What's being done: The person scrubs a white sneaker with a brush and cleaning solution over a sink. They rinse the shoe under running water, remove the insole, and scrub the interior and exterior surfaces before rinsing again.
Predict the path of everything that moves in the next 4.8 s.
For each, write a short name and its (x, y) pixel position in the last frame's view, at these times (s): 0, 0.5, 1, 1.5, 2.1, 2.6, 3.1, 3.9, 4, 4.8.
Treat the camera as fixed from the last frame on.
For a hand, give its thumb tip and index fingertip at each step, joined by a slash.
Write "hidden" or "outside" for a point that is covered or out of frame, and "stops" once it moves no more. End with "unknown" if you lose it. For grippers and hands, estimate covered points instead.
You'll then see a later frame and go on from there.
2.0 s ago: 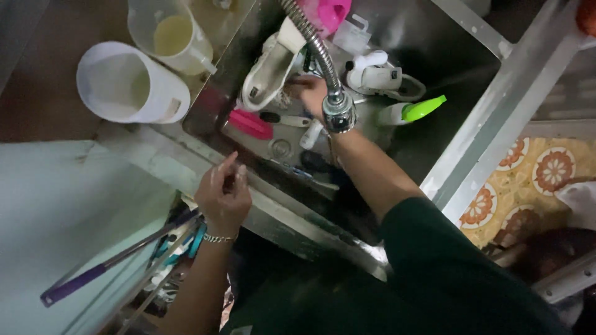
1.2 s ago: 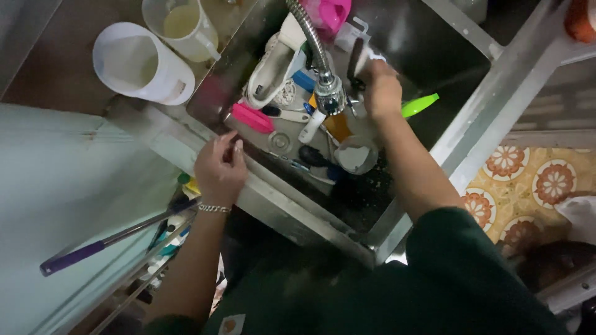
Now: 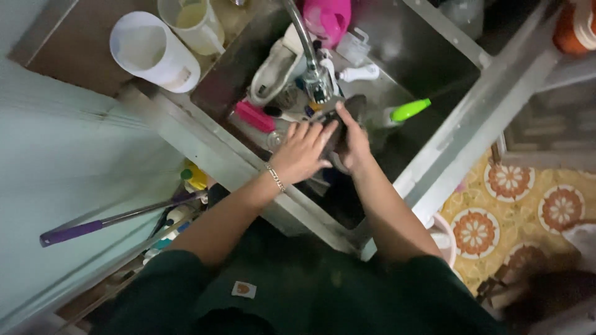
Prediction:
white sneaker with black stripes: (337, 128) (351, 121) (315, 134) (318, 117) (320, 119) (311, 135) (319, 147) (315, 144) (315, 140) (323, 134)
left hand: (328, 162)/(331, 120) (300, 87)/(285, 70) (296, 101)/(278, 86) (307, 119)/(305, 108) (299, 129)/(297, 97) (314, 112)/(306, 102) (332, 104)/(332, 104) (329, 93)/(329, 108) (342, 120)/(334, 132) (302, 115)/(308, 114)
right hand: (338, 103)/(334, 115) (343, 99)/(365, 94) (317, 125)/(317, 109) (327, 117)/(324, 107) (330, 128)/(334, 116) (322, 133)/(322, 111) (317, 142)/(324, 127) (318, 125)/(322, 117) (324, 122)/(324, 114) (331, 121)/(327, 107)

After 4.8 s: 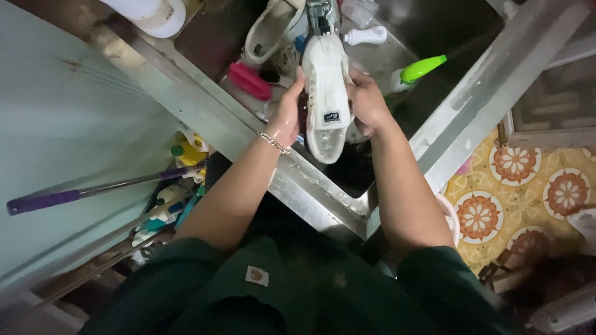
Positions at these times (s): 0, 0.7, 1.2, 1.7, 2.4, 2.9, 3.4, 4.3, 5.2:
white sneaker with black stripes: (327, 96) (334, 81) (336, 67) (316, 60) (322, 64) (318, 64) (322, 69) (328, 68) (328, 67)
left hand: (305, 66)/(310, 72) (315, 63)/(311, 61) (325, 66)/(312, 48) (311, 49)/(293, 29) (310, 47)/(315, 54) (297, 44)/(317, 74) (296, 43)/(325, 88) (306, 50)/(325, 87) (296, 22)/(291, 26)
right hand: (337, 79)/(332, 66) (344, 71)/(338, 62) (352, 60)/(347, 53) (343, 58)/(329, 73) (337, 53)/(323, 56) (343, 53)/(328, 56) (341, 58)/(330, 40) (328, 75)/(342, 28) (342, 58)/(357, 11)

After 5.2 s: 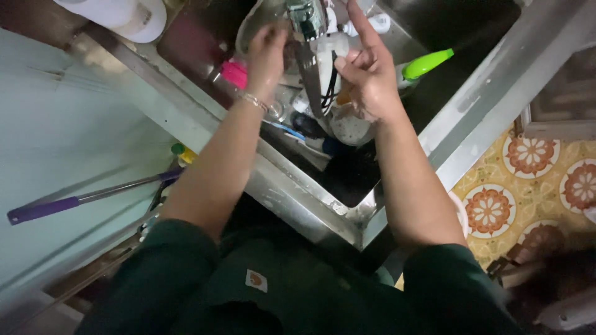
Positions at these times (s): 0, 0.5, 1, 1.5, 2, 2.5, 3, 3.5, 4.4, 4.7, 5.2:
white sneaker with black stripes: (319, 70) (307, 77) (316, 86) (279, 121) (248, 116) (238, 117) (242, 120) (241, 122) (245, 121) (277, 144) (319, 180)
white cleaner bottle with brush tip: (376, 24) (376, 24) (376, 24) (376, 24) (376, 24) (376, 24) (376, 24) (375, 36) (355, 63) (391, 170) (419, 217)
right hand: (334, 60)/(349, 7) (321, 76)/(334, 17) (328, 71)/(337, 20) (363, 62)/(376, 47) (330, 73)/(328, 74) (291, 81)/(297, 79) (329, 56)/(324, 43) (355, 45)/(362, 24) (352, 66)/(354, 70) (407, 133)/(389, 140) (455, 196)/(432, 192)

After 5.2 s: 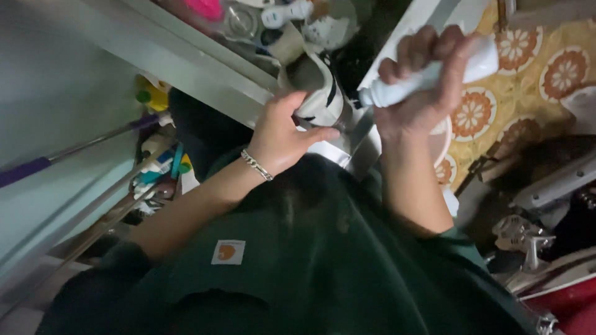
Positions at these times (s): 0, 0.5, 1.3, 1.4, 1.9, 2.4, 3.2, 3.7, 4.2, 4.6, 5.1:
white sneaker with black stripes: (312, 84) (313, 88) (310, 82) (314, 87) (313, 85) (315, 86) (316, 85) (318, 90) (316, 90) (316, 86) (327, 93)
white cleaner bottle with brush tip: (430, 74) (409, 82) (407, 110) (423, 85) (412, 108) (424, 112) (438, 98) (440, 98) (438, 104) (440, 116) (450, 98)
left hand: (339, 135)/(313, 122) (341, 141)/(321, 127) (341, 140)/(324, 123) (346, 141)/(325, 126) (342, 142)/(330, 118) (346, 142)/(331, 116) (342, 141)/(330, 117) (346, 141)/(332, 118) (348, 146)/(333, 121) (343, 143)/(334, 119) (356, 147)/(341, 118)
right hand: (466, 48)/(439, 57) (392, 61)/(399, 79) (375, 94)/(386, 93) (387, 88)/(395, 81) (382, 95)/(393, 92) (385, 99)/(399, 96) (395, 98)/(400, 99) (402, 100)/(411, 96) (405, 97)/(409, 96) (395, 106)/(400, 109) (401, 101)/(411, 103)

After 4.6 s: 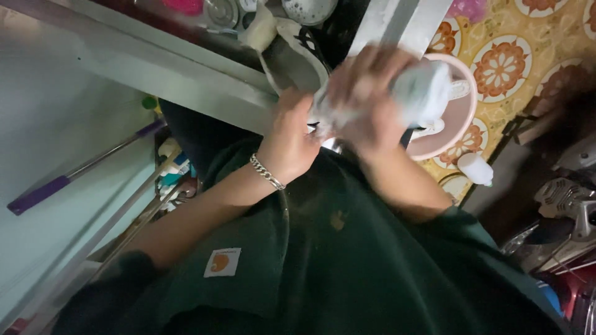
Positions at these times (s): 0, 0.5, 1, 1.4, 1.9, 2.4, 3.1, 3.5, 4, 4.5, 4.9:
white sneaker with black stripes: (298, 70) (310, 76) (305, 73) (307, 61) (315, 59) (305, 57) (305, 59) (294, 69) (260, 71) (250, 80) (251, 82)
white cleaner bottle with brush tip: (396, 99) (411, 71) (413, 88) (426, 102) (443, 71) (410, 94) (404, 96) (395, 96) (340, 72) (313, 61) (311, 66)
left hand: (336, 128)/(323, 103) (349, 130)/(329, 101) (346, 122)/(329, 99) (329, 97)/(336, 90) (311, 97)/(316, 71) (304, 102)/(308, 74) (308, 110)/(309, 82) (293, 103)/(295, 93) (268, 122)/(260, 96) (240, 117)/(241, 90) (252, 118)/(249, 94)
right hand: (366, 86)/(375, 87) (376, 78)/(389, 77) (400, 70)/(409, 71) (380, 77)/(401, 88) (393, 65)/(433, 54) (408, 56)/(410, 65) (355, 75)/(380, 84) (353, 72)/(374, 78) (304, 51)/(322, 62) (282, 51)/(298, 56) (279, 61)/(296, 64)

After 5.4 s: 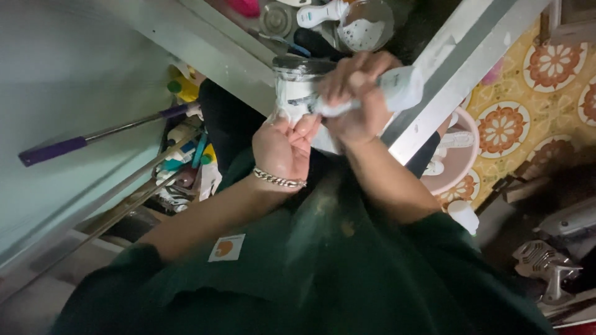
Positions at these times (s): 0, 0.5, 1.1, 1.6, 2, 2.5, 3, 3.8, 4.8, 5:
white sneaker with black stripes: (300, 88) (301, 76) (299, 61) (307, 79) (306, 75) (306, 84) (311, 83) (305, 95) (313, 92) (305, 97)
white cleaner bottle with brush tip: (374, 95) (400, 84) (452, 96) (374, 45) (361, 102) (339, 142) (400, 35) (388, 62) (399, 20) (370, 45)
left hand: (290, 117)/(296, 96) (266, 101)/(274, 75) (309, 130)/(317, 124) (273, 147)/(282, 145) (283, 152)/(296, 129) (304, 90)/(310, 88) (280, 89)/(305, 68) (273, 69)/(306, 71) (271, 69)/(308, 66) (264, 63)/(313, 68)
right hand: (354, 81)/(363, 84) (395, 67)/(405, 66) (464, 72)/(460, 85) (348, 23)/(367, 28) (331, 80)/(352, 86) (316, 123)/(332, 128) (388, 13)/(398, 8) (378, 45)/(395, 38) (376, 47)/(387, 44) (355, 35)/(359, 36)

